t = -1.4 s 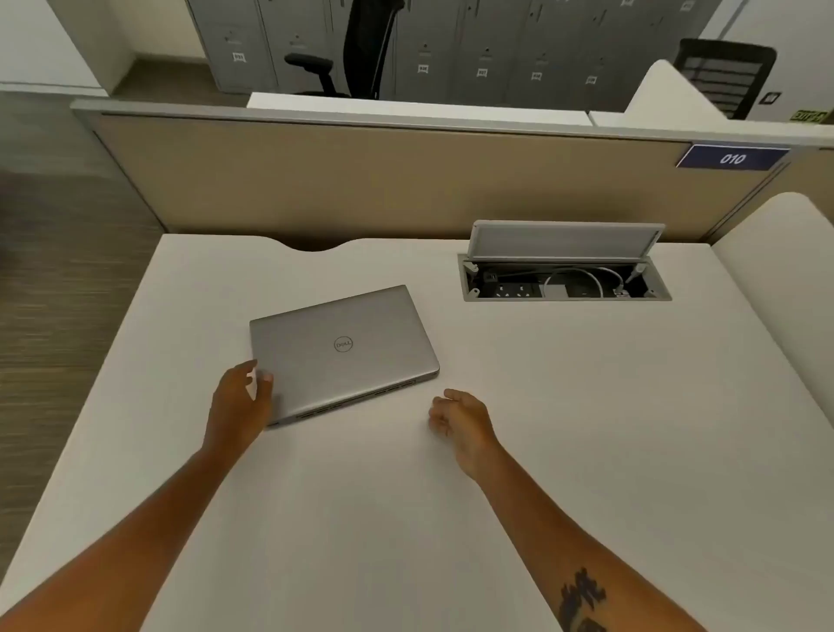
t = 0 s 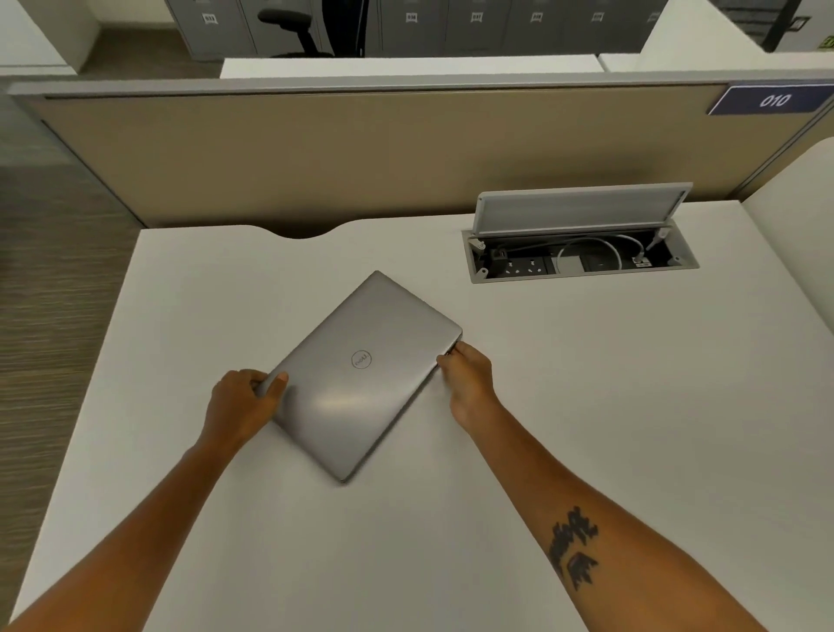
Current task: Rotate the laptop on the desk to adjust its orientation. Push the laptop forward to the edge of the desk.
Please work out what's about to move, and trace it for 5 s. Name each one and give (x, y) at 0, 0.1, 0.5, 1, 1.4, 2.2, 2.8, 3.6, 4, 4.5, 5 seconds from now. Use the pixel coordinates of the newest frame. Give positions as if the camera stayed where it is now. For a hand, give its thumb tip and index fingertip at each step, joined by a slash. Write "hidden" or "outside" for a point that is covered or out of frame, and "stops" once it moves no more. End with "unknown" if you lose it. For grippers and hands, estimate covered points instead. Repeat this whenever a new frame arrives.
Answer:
silver Dell laptop: (361, 365) (365, 371) (373, 386) (372, 386) (373, 387) (387, 395) (387, 395) (388, 396) (398, 396) stops
left hand: (283, 374)/(271, 392) (285, 389)/(275, 412) (303, 422)/(288, 440) (344, 364)/(327, 368) (337, 359)/(323, 364) (333, 397)/(335, 408) (337, 352)/(319, 346) (316, 359)/(313, 356) (309, 408)/(311, 404) (317, 427)/(301, 414) (336, 363)/(323, 359)
right hand: (437, 368)/(432, 348) (439, 367)/(433, 345) (439, 372)/(432, 351) (419, 438)/(420, 403) (414, 428)/(414, 396) (431, 385)/(436, 359) (452, 432)/(448, 413) (476, 427)/(490, 425) (495, 373)/(505, 375) (497, 358)/(506, 363) (493, 427)/(494, 435)

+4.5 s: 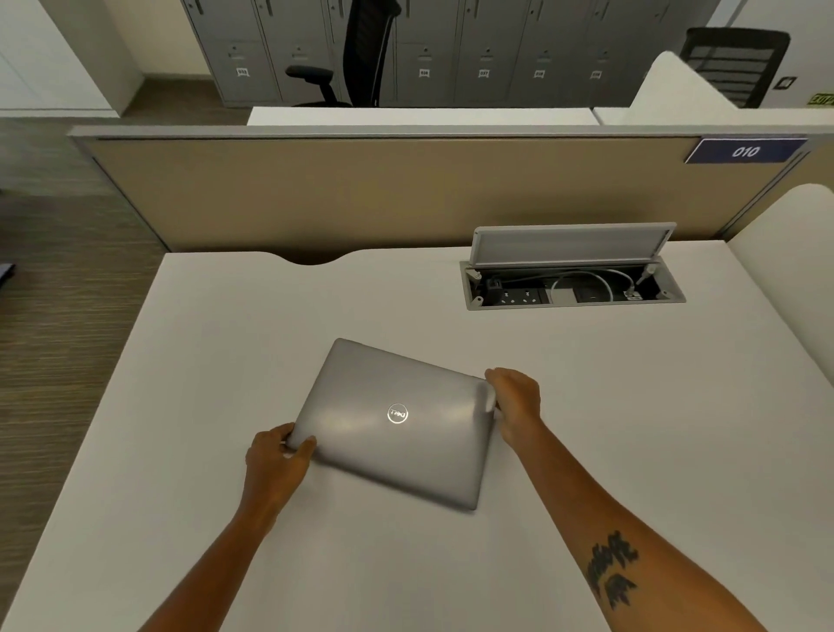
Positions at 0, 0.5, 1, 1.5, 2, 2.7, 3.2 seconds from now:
silver Dell laptop: (397, 417) (397, 416) (404, 412) (440, 397) (456, 376) (460, 368) (462, 367)
left hand: (313, 440)/(299, 428) (335, 379)/(323, 376) (329, 371)/(330, 378) (356, 366)/(370, 379) (358, 340)/(388, 362) (360, 328)/(392, 351) (358, 328)/(392, 352)
right hand: (487, 379)/(495, 384) (482, 446)/(483, 455) (490, 422)/(496, 424) (520, 384)/(526, 392) (526, 362)/(530, 365) (530, 356)/(534, 355) (530, 355)/(535, 355)

